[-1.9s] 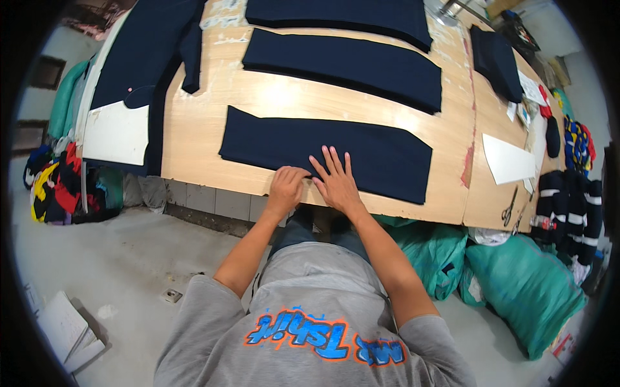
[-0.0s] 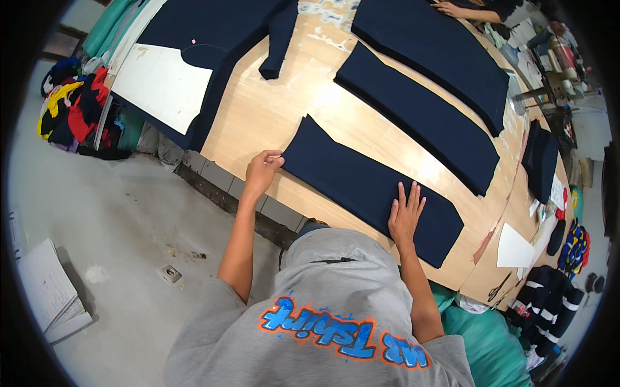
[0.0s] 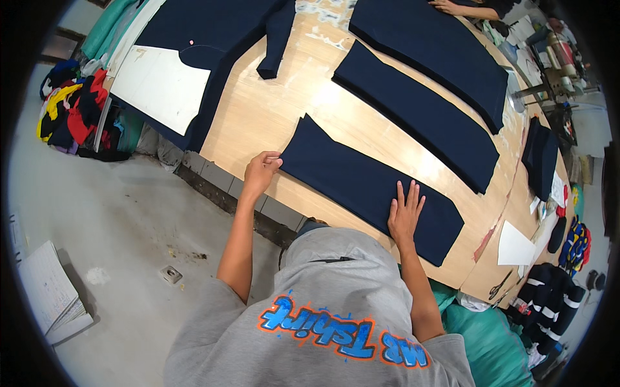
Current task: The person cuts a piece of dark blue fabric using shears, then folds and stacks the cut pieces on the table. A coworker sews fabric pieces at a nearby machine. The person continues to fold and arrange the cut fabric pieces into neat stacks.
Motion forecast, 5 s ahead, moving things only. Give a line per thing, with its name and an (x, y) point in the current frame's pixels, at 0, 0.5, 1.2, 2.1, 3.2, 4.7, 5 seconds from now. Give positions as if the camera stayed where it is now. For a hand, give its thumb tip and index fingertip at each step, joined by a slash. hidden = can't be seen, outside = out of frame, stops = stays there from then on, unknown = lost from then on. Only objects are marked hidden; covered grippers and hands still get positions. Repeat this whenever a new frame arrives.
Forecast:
left hand: (282, 161)/(278, 156) (283, 158)/(282, 150) (298, 155)/(295, 139) (303, 150)/(308, 136) (304, 151)/(306, 134) (357, 92)/(340, 91) (355, 88)/(338, 90)

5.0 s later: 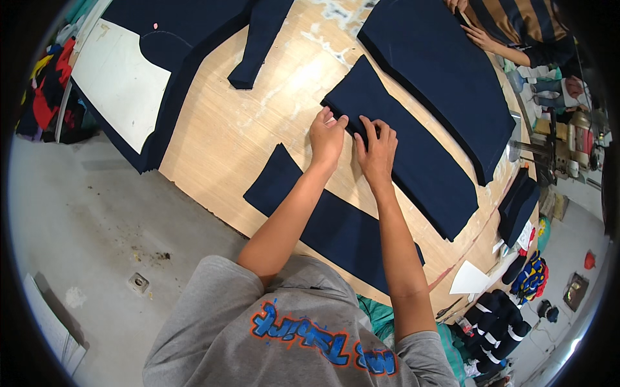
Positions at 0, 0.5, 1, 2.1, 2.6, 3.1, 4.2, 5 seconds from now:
bundle of navy sleeve fabric pieces: (410, 145) (411, 147) (410, 152) (486, 141) (530, 130) (557, 143) (387, 229) (347, 212)
left hand: (347, 116)/(326, 108) (351, 109)/(334, 105) (355, 100)/(336, 96) unknown
right hand: (357, 137)/(363, 118) (358, 137)/(364, 118) (360, 149)/(369, 136) (454, 208)/(448, 200) (450, 183)/(434, 172) (422, 173)/(384, 150) (447, 284)/(442, 279) (416, 265)/(416, 269)

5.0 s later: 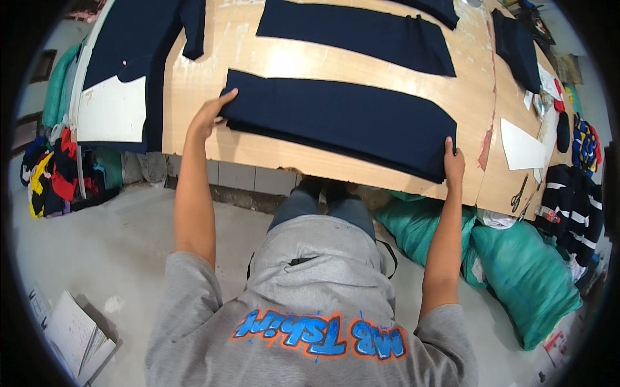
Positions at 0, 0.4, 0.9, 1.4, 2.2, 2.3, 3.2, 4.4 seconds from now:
left hand: (237, 91)/(231, 102) (242, 80)/(234, 86) (230, 71)/(216, 71) (225, 69)/(218, 64) (235, 83)/(234, 80) (240, 86)/(234, 83) (243, 90)/(225, 85) (242, 93)/(227, 89)
right hand: (448, 138)/(455, 149) (446, 138)/(457, 147) (457, 134)/(463, 144) (472, 142)/(485, 139) (467, 142)/(483, 134) (462, 141)/(480, 136) (449, 143)/(457, 149) (451, 146)/(459, 155)

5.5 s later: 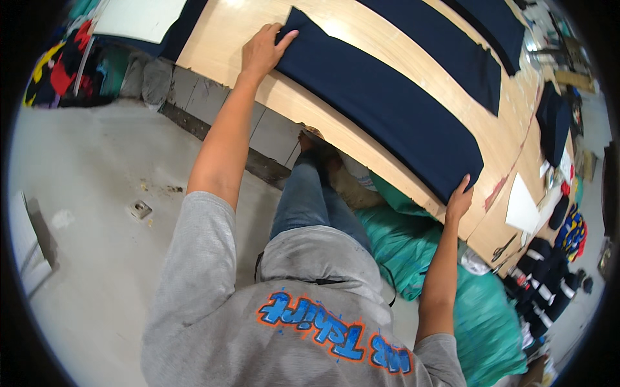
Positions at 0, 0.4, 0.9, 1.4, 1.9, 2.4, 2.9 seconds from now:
bundle of navy sleeve fabric pieces: (387, 104) (385, 96) (388, 104) (392, 108) (390, 110) (401, 115) (401, 115)
left hand: (298, 34)/(281, 27) (302, 31)/(285, 27) (289, 32)/(275, 39) (289, 34)/(278, 42) (273, 31)/(260, 26) (325, 46)/(314, 24) (325, 46)/(314, 25)
right hand: (468, 175)/(467, 182) (469, 175)/(468, 182) (468, 178)/(468, 188) (465, 183)/(467, 189) (464, 182)/(471, 189) (450, 158)/(467, 153) (455, 161)/(471, 160)

